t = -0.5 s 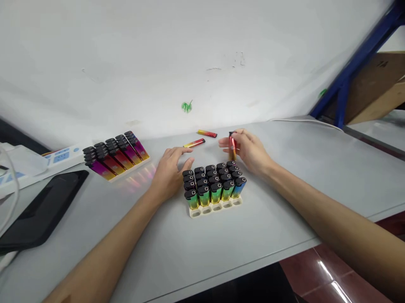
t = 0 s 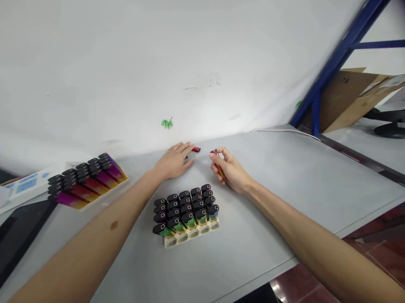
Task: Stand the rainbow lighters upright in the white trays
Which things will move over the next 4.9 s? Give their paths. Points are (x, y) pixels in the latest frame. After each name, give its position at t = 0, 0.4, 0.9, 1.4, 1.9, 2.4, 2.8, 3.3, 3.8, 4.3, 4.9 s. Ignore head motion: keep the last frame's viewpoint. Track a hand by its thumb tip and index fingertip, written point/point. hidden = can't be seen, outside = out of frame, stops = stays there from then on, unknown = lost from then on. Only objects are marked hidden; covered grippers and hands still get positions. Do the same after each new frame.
red and gold lighter: (216, 160) (225, 163) (227, 164) (224, 168) (191, 222) (174, 238) (167, 241) stops
red and gold lighter: (193, 149) (179, 168) (174, 177) (175, 182) (172, 185) (170, 185) (169, 181) (174, 173) (219, 164) (217, 170) (220, 167)
red and gold lighter: (185, 157) (172, 175) (165, 183) (165, 186) (166, 189) (166, 192) (166, 192) (166, 192) (159, 191) (158, 186) (158, 187)
left hand: (193, 160)/(195, 147) (179, 172)/(182, 166) (173, 183)/(176, 176) (168, 196)/(177, 185) (166, 188)/(173, 183) (166, 185)/(169, 185) (161, 181)/(165, 183) (165, 177)/(170, 172) (166, 191)/(163, 190) (161, 192)/(166, 185) (161, 194)/(167, 186)
right hand: (211, 152)/(213, 156) (222, 150)/(227, 167) (223, 150)/(228, 172) (220, 157)/(217, 169) (183, 239)/(198, 213) (166, 258)/(167, 251) (152, 254)/(172, 248) (175, 173)/(184, 173) (211, 163)/(214, 162) (213, 160)/(209, 174) (218, 153)/(218, 174)

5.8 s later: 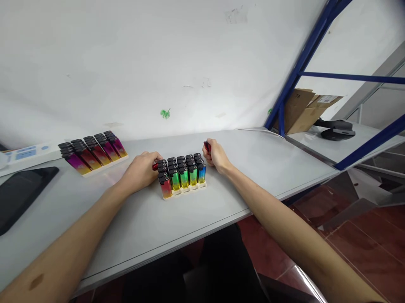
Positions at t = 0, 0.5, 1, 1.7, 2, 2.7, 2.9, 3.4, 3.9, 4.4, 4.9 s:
red and gold lighter: (208, 149) (201, 149) (202, 146) (175, 186) (174, 186) stops
red and gold lighter: (156, 166) (157, 165) (158, 166) (161, 167) (161, 166) (170, 154) (172, 156) (199, 145) (206, 144) stops
left hand: (157, 170)/(162, 166) (158, 170)/(162, 167) (160, 169)/(164, 167) (163, 169)/(165, 169) (163, 170)/(166, 169) (167, 160)/(170, 153) (165, 164)/(171, 154) (162, 172)/(169, 170) (166, 154)/(171, 148) (170, 174)/(182, 159) (176, 191)/(173, 146)
right hand: (207, 137)/(207, 152) (195, 147)/(197, 151) (202, 140)/(206, 139) (176, 187)/(175, 182) (175, 184)/(176, 182) (181, 157)/(180, 153) (183, 163)/(178, 156) (199, 137)/(200, 142) (209, 128)/(202, 138) (206, 135)/(207, 148) (207, 135)/(207, 149)

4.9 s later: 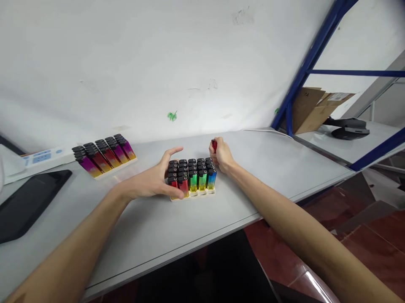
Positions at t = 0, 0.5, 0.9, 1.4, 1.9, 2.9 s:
red and gold lighter: (173, 183) (173, 177) (168, 169) (168, 168) (168, 170) (142, 157)
red and gold lighter: (184, 185) (183, 177) (177, 167) (176, 166) (178, 169) (150, 155)
red and gold lighter: (215, 146) (218, 141) (198, 154) (185, 166) (187, 169) (157, 153)
white tray of green and blue lighters: (192, 178) (190, 171) (183, 163) (181, 161) (185, 165) (155, 151)
left hand: (187, 194)/(182, 148) (187, 183)/(182, 149) (183, 172)/(166, 142) (186, 177)/(169, 144) (186, 179)/(175, 147) (156, 160)/(143, 142)
right hand: (214, 136)/(215, 150) (213, 128)/(217, 138) (193, 145)/(200, 140) (178, 170)/(181, 165) (191, 151)/(192, 141) (199, 150)/(199, 151)

